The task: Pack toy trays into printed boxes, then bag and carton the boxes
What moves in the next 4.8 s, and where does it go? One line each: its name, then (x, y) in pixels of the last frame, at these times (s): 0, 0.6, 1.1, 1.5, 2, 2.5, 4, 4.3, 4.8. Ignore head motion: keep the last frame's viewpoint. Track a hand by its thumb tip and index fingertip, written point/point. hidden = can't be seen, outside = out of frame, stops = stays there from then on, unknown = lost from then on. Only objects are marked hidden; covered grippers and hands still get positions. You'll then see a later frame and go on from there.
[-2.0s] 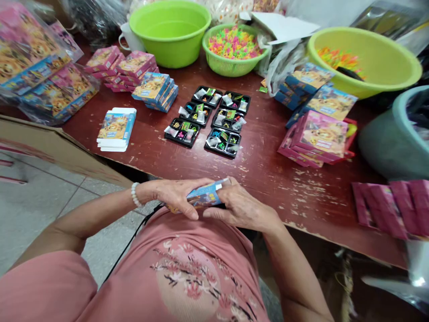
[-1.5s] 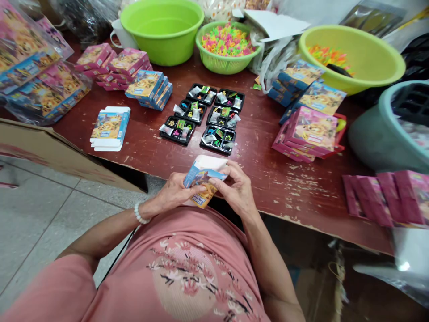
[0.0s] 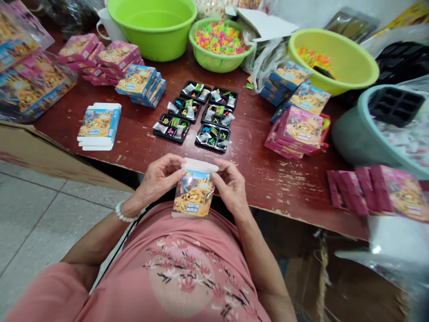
blue printed toy box: (194, 191) (193, 195) (192, 197) (193, 199) (195, 199) (196, 197) (181, 172) (183, 170) (188, 171)
left hand: (187, 171)/(185, 163) (191, 176)/(188, 175) (190, 175)/(186, 182) (188, 185)/(187, 182) (189, 185)/(185, 184) (188, 182)/(185, 183) (162, 167)/(165, 159) (159, 164)/(172, 161) (187, 191)/(187, 151)
right hand: (210, 172)/(212, 165) (206, 178)/(207, 180) (208, 182)/(205, 179) (278, 166)/(278, 166) unknown

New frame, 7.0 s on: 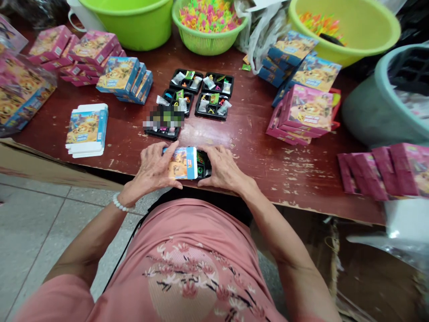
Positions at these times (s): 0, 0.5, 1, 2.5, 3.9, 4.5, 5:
blue printed toy box: (180, 163) (178, 163) (179, 161) (182, 156) (154, 156) (178, 156) (182, 163)
black tray of toys: (202, 164) (202, 164) (203, 160) (200, 152) (195, 151) (200, 158) (208, 163)
left hand: (186, 186)/(176, 143) (186, 185)/(173, 141) (187, 186)/(177, 146) (183, 180)/(182, 142) (162, 182)/(155, 140) (182, 180)/(177, 139) (187, 178)/(186, 148)
right hand: (201, 183)/(197, 149) (201, 182)/(197, 149) (195, 182)/(198, 148) (202, 164)/(204, 159) (195, 175)/(196, 134) (197, 178)/(191, 144) (198, 155)/(201, 130)

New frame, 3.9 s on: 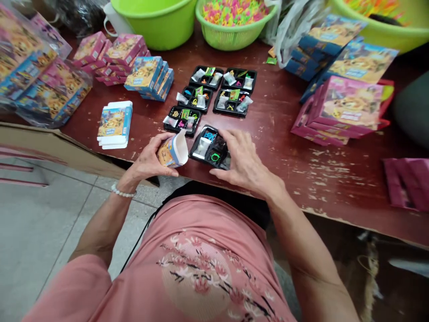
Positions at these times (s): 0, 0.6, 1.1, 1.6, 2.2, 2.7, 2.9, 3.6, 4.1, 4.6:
blue printed toy box: (172, 150) (195, 152) (197, 159) (198, 162) (196, 157) (197, 157) (197, 156) (204, 162) (218, 174) (210, 190)
black tray of toys: (212, 148) (216, 156) (225, 161) (225, 158) (225, 158) (223, 160) (222, 158) (224, 161) hidden hidden
small green packet: (271, 61) (271, 61) (271, 61) hidden hidden (219, 150) (221, 150) hidden hidden hidden
left hand: (178, 175)/(174, 136) (197, 176)/(195, 135) (202, 174)/(203, 145) (202, 176)/(204, 147) (204, 175)/(202, 143) (204, 175)/(201, 143) (204, 175)/(201, 143) (205, 179)/(207, 146) (214, 189)/(221, 155) (209, 192)/(202, 166)
right hand: (211, 171)/(215, 129) (212, 175)/(208, 140) (214, 152)/(219, 127) (265, 66)/(263, 63) (270, 79)/(267, 89) (226, 142)/(223, 143) (219, 156)/(226, 137) (217, 183)/(224, 138) (219, 174)/(223, 170) (220, 187)/(237, 164)

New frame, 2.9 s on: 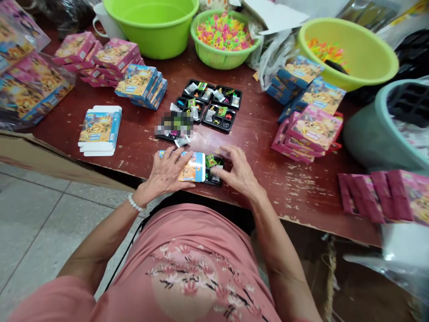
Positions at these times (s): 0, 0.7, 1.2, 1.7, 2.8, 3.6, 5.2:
blue printed toy box: (187, 166) (194, 172) (208, 186) (201, 202) (201, 210) (201, 213) (219, 179)
left hand: (194, 185)/(191, 154) (195, 189)/(198, 157) (204, 200)/(212, 168) (200, 205)/(193, 178) (195, 196)/(194, 191) (199, 205)/(202, 201) (211, 182)/(220, 175)
right hand: (209, 168)/(216, 149) (207, 195)/(215, 151) (211, 188)/(213, 183) (211, 200)/(226, 178) (215, 198)/(220, 197) (219, 206)/(218, 202) (335, 158)/(335, 163)

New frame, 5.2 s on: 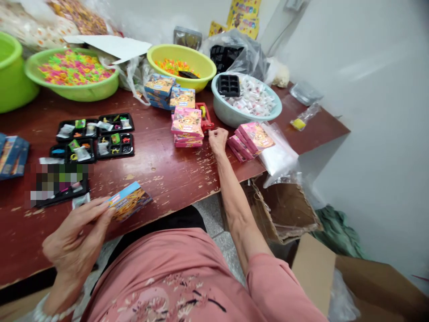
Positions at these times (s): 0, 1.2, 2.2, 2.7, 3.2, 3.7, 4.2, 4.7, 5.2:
blue printed toy box: (130, 200) (121, 197) outside outside stops
blue printed toy box: outside outside outside outside outside outside (55, 213) (59, 246) (97, 233)
small white sachet: (80, 201) (80, 201) (80, 201) (75, 196) (102, 166) (125, 142) stops
left hand: (117, 210)/(111, 201) (112, 202)/(118, 193) unknown
right hand: (214, 132)/(214, 135) (126, 191)/(133, 177) (145, 186)/(146, 179) (87, 203)/(74, 198) (118, 169)/(117, 168) (119, 141)/(118, 134) (73, 218)/(88, 210) (88, 226)/(99, 217) (110, 211)/(109, 207)

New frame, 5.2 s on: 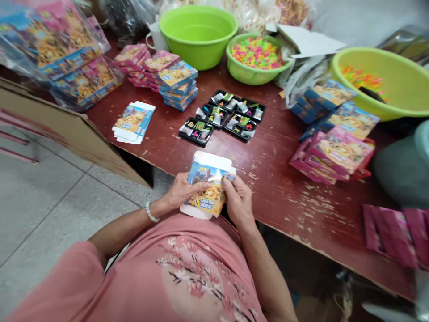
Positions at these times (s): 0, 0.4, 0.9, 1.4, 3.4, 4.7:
blue printed toy box: (207, 186) (209, 186) (207, 195) (209, 204) (216, 204) (205, 188)
left hand: (212, 185)/(208, 179) (204, 185)/(197, 156) (203, 177)/(201, 175) (208, 186)/(206, 183) (210, 185)/(205, 187) (186, 175)/(197, 167)
right hand: (221, 179)/(216, 174) (225, 185)/(230, 170) (222, 181)/(223, 178) (222, 190)/(226, 190) (355, 182)/(346, 185) unknown

